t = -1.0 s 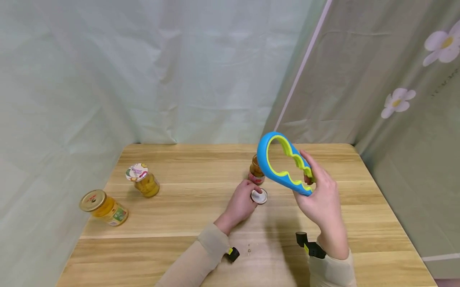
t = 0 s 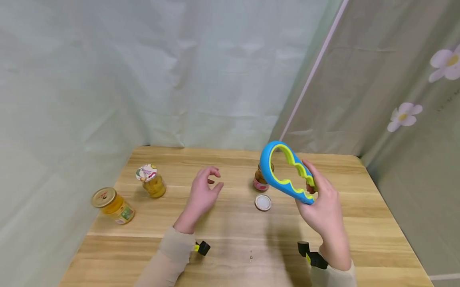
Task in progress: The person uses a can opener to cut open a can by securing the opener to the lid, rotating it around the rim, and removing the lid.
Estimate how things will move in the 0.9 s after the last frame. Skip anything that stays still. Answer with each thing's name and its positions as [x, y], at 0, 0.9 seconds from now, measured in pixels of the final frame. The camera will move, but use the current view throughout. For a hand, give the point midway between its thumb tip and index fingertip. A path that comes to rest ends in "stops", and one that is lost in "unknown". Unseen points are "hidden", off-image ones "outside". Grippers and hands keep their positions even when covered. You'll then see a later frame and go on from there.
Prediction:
left hand: [213, 180] [142, 163]

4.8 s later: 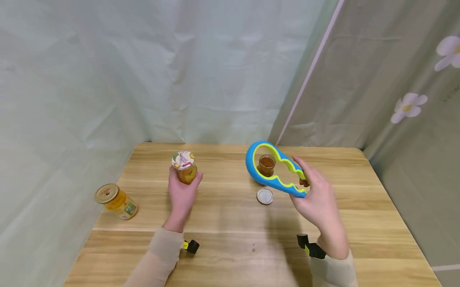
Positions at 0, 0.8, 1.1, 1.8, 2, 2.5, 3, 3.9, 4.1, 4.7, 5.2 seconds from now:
blue and green jar opener: [276, 169] [254, 185] [250, 190] [245, 190] [244, 190] [245, 193] [246, 193] [250, 201] [249, 203] [256, 191] [269, 176]
small glass jar of yellow fruit: [186, 171] [239, 196] [250, 204] [246, 203] [245, 203] [245, 205] [248, 208] [253, 215] [251, 215] [249, 209] [248, 203]
white lid with colorful pattern: [183, 159] [242, 183] [257, 192] [252, 192] [251, 192] [252, 194] [254, 194] [257, 201] [257, 203] [263, 193] [274, 180]
left hand: [183, 168] [239, 192] [248, 200] [246, 200] [245, 201] [246, 201] [248, 202] [250, 210] [249, 213] [248, 210] [245, 203]
right hand: [287, 174] [266, 186] [264, 188] [258, 190] [256, 191] [256, 192] [257, 193] [262, 197] [261, 197] [265, 190] [277, 182]

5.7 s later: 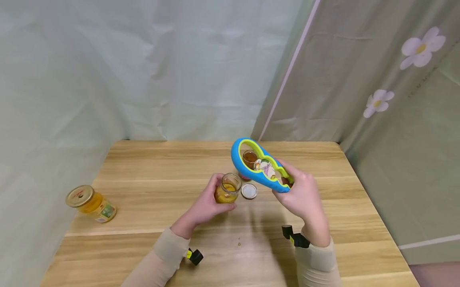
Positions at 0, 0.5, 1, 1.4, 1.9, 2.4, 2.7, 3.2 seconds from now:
small glass jar of yellow fruit: [228, 189] [224, 183] [220, 180] [221, 171] [215, 161] stops
left hand: [225, 193] [221, 186] [217, 183] [219, 172] [212, 163] [210, 162] stops

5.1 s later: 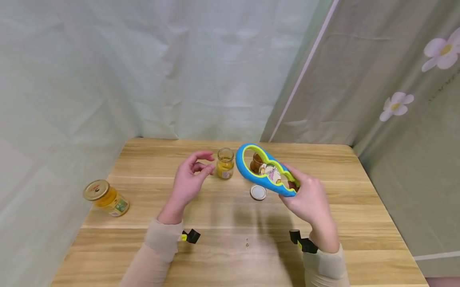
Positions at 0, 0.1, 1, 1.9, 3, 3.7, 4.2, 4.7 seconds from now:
blue and green jar opener: [266, 171] [262, 172] [248, 189] [243, 196] [246, 189] [258, 173] stops
white lid with colorful pattern: [270, 174] [267, 175] [256, 190] [253, 195] [243, 190] [227, 181] stops
left hand: [205, 161] [214, 165] [241, 183] [242, 191] [236, 189] [226, 180] stops
right hand: [273, 179] [270, 180] [259, 188] [251, 190] [255, 185] [264, 174] stops

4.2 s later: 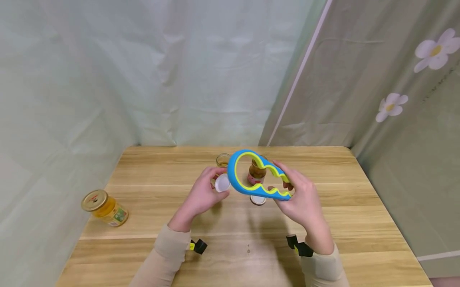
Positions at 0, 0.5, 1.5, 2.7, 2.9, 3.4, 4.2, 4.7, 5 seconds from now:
white lid with colorful pattern: [223, 183] [224, 185] [226, 193] stops
left hand: [221, 183] [222, 186] [224, 193] [223, 199] [222, 198] [221, 196] [221, 195] [220, 191] [215, 185]

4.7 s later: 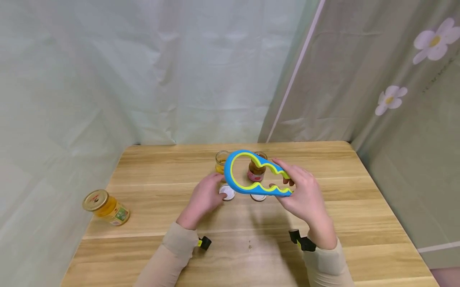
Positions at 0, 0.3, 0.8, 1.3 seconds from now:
left hand: [220, 189] [214, 182] [203, 172] [185, 171]

